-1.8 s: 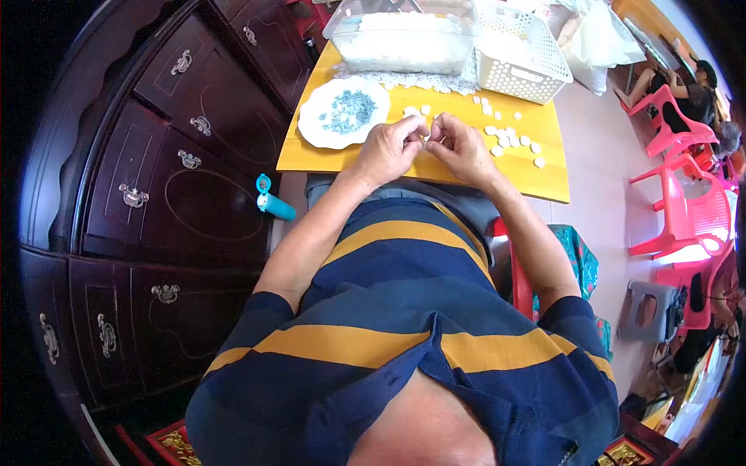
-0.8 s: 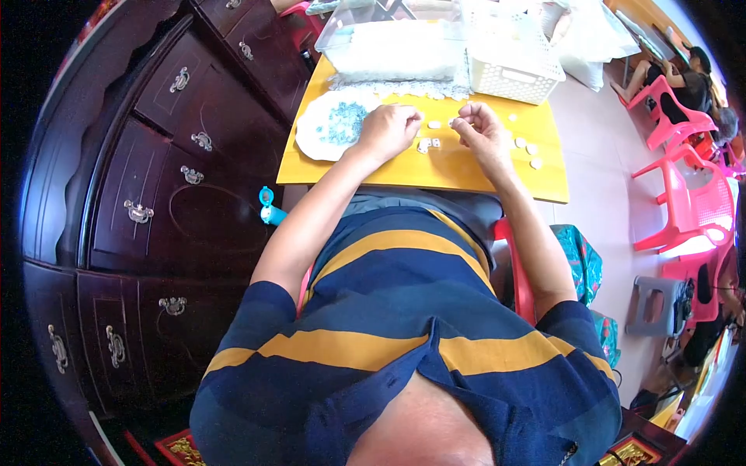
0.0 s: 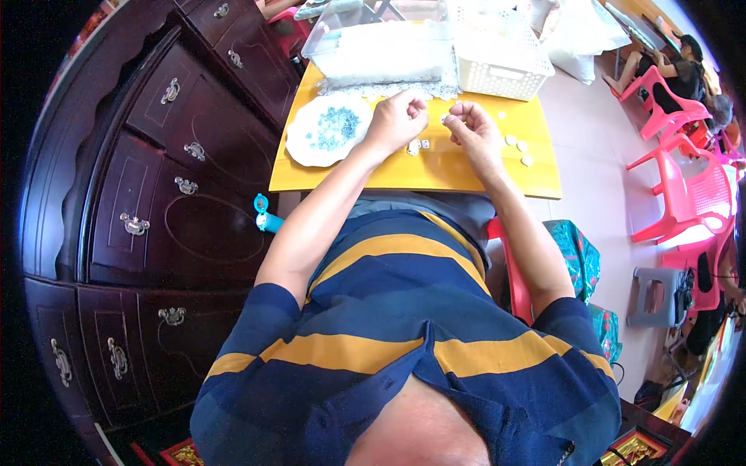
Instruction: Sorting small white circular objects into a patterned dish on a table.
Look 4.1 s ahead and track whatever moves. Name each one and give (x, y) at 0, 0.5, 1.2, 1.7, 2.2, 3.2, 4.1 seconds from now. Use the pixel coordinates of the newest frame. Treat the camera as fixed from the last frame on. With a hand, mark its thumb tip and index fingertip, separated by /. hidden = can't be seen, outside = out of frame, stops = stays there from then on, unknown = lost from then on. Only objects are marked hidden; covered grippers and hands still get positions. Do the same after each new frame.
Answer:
small white plastic insert: (444, 119) (429, 133) (426, 137) (425, 138) (424, 137) (421, 133) (427, 131)
left hand: (426, 117)/(422, 113) (414, 137)/(417, 122) (415, 139)/(418, 122) (415, 140)/(418, 122) (417, 140)/(420, 126) (424, 140)/(421, 128) (424, 140)/(419, 127)
right hand: (447, 118)/(451, 113) (432, 132)/(431, 128) (430, 135)/(428, 131) (429, 136)/(427, 132) (429, 137)/(427, 133) (429, 128)/(425, 134) (431, 129)/(424, 139)

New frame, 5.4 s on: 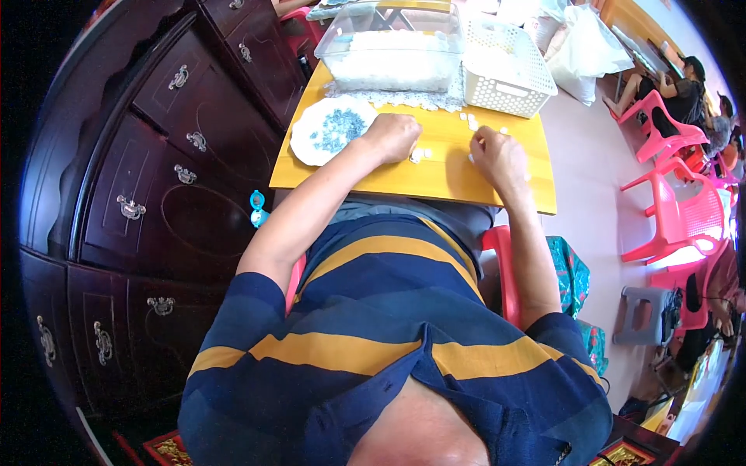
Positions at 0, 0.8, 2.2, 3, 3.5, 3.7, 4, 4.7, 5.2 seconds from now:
small white plastic insert: (427, 153) (427, 153) (412, 150) (411, 153) (414, 149) (412, 150) stops
left hand: (412, 138)/(407, 139) (402, 128)/(398, 131) (407, 152)/(411, 149) (406, 153)/(409, 146) (401, 145)/(402, 137) (402, 147)/(402, 140) stops
right hand: (476, 141)/(479, 143) (429, 150)/(433, 148) (419, 148)/(415, 148) (415, 153)/(412, 157) (416, 150)/(413, 146) stops

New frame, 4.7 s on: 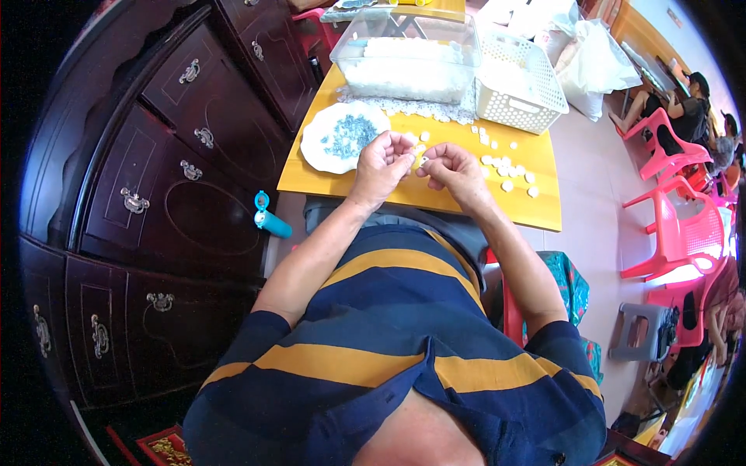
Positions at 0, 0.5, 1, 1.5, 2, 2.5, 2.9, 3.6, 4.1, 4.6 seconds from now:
small white plastic insert: (424, 161) (421, 164) (422, 167) (425, 164) (452, 145) (454, 143) (442, 150) (441, 149) (430, 156) (429, 156)
right hand: (427, 161)/(425, 158) (424, 163)/(424, 160) (424, 165)/(424, 164) (426, 165)/(427, 164) (457, 146)/(455, 144) (459, 143)/(457, 141) (445, 150)/(443, 149) (445, 149)/(443, 148) (435, 157)/(432, 154) (434, 156)/(431, 155)

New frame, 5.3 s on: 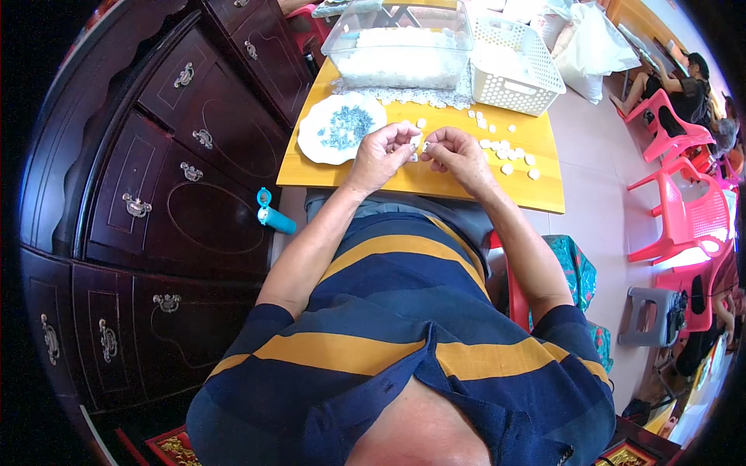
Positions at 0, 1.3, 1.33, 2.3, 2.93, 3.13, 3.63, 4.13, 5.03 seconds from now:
small white plastic insert: (424, 147) (422, 143) (422, 143) (418, 146) (469, 157) hidden hidden hidden hidden
small white round cap: (415, 141) (420, 143) (419, 143) (416, 146) (469, 157) hidden hidden hidden hidden
left hand: (415, 146)/(419, 134) (426, 156)/(426, 132) (426, 156)/(425, 132) (420, 150)/(423, 135) (357, 132)/(354, 123) (351, 138)/(348, 132) (365, 134)/(360, 133) (361, 127)/(359, 128) (357, 128)/(353, 129)
right hand: (430, 147)/(427, 146) (428, 144)/(425, 149) (427, 144)/(424, 149) (427, 140)/(420, 150) (475, 148)/(479, 153) (487, 146)/(490, 147) (433, 123)/(436, 125) stops

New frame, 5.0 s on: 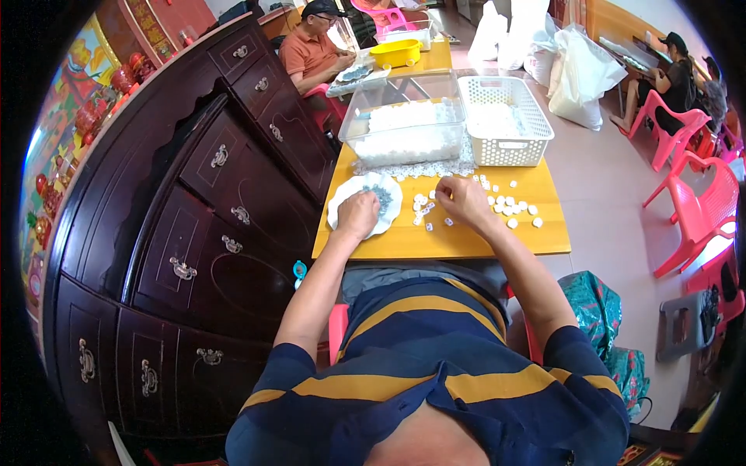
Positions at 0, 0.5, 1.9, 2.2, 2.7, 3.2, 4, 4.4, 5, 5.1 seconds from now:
left hand: (378, 204)/(375, 205) (384, 193)/(381, 195) (432, 195)/(425, 196) (433, 193)/(426, 193) (441, 192)/(433, 192) (426, 188)/(423, 189) (377, 203)/(373, 204) (395, 206)/(390, 197) (414, 212)/(413, 211) (407, 207)/(404, 208)

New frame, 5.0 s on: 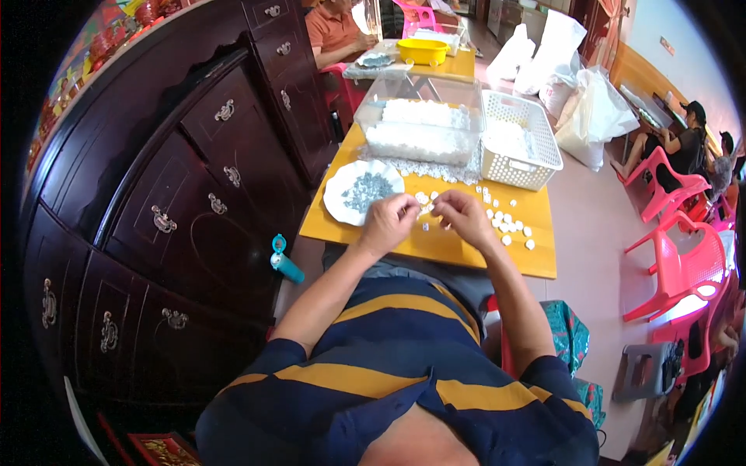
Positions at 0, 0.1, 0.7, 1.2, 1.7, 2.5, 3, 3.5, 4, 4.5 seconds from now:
small white plastic insert: (446, 226) (446, 226) (440, 216) (440, 213) (448, 203) (443, 196) (441, 198) (439, 198) (448, 192) (459, 189)
left hand: (416, 208)/(415, 206) (409, 201)/(406, 201) (409, 204)/(407, 205) (411, 205)/(409, 206) (417, 209)/(415, 208) (430, 191)/(428, 191) (430, 192)/(428, 193) (432, 195)/(430, 195) (425, 184)/(427, 180) (433, 193)/(428, 189)
right hand: (439, 205)/(437, 205) (452, 204)/(453, 203) (448, 220)/(454, 217) (442, 214)/(444, 211) (449, 202)/(452, 200) (441, 196)/(442, 189) (441, 197)/(442, 190) (440, 198)/(444, 191) (448, 192)/(454, 188) (459, 188)/(465, 185)

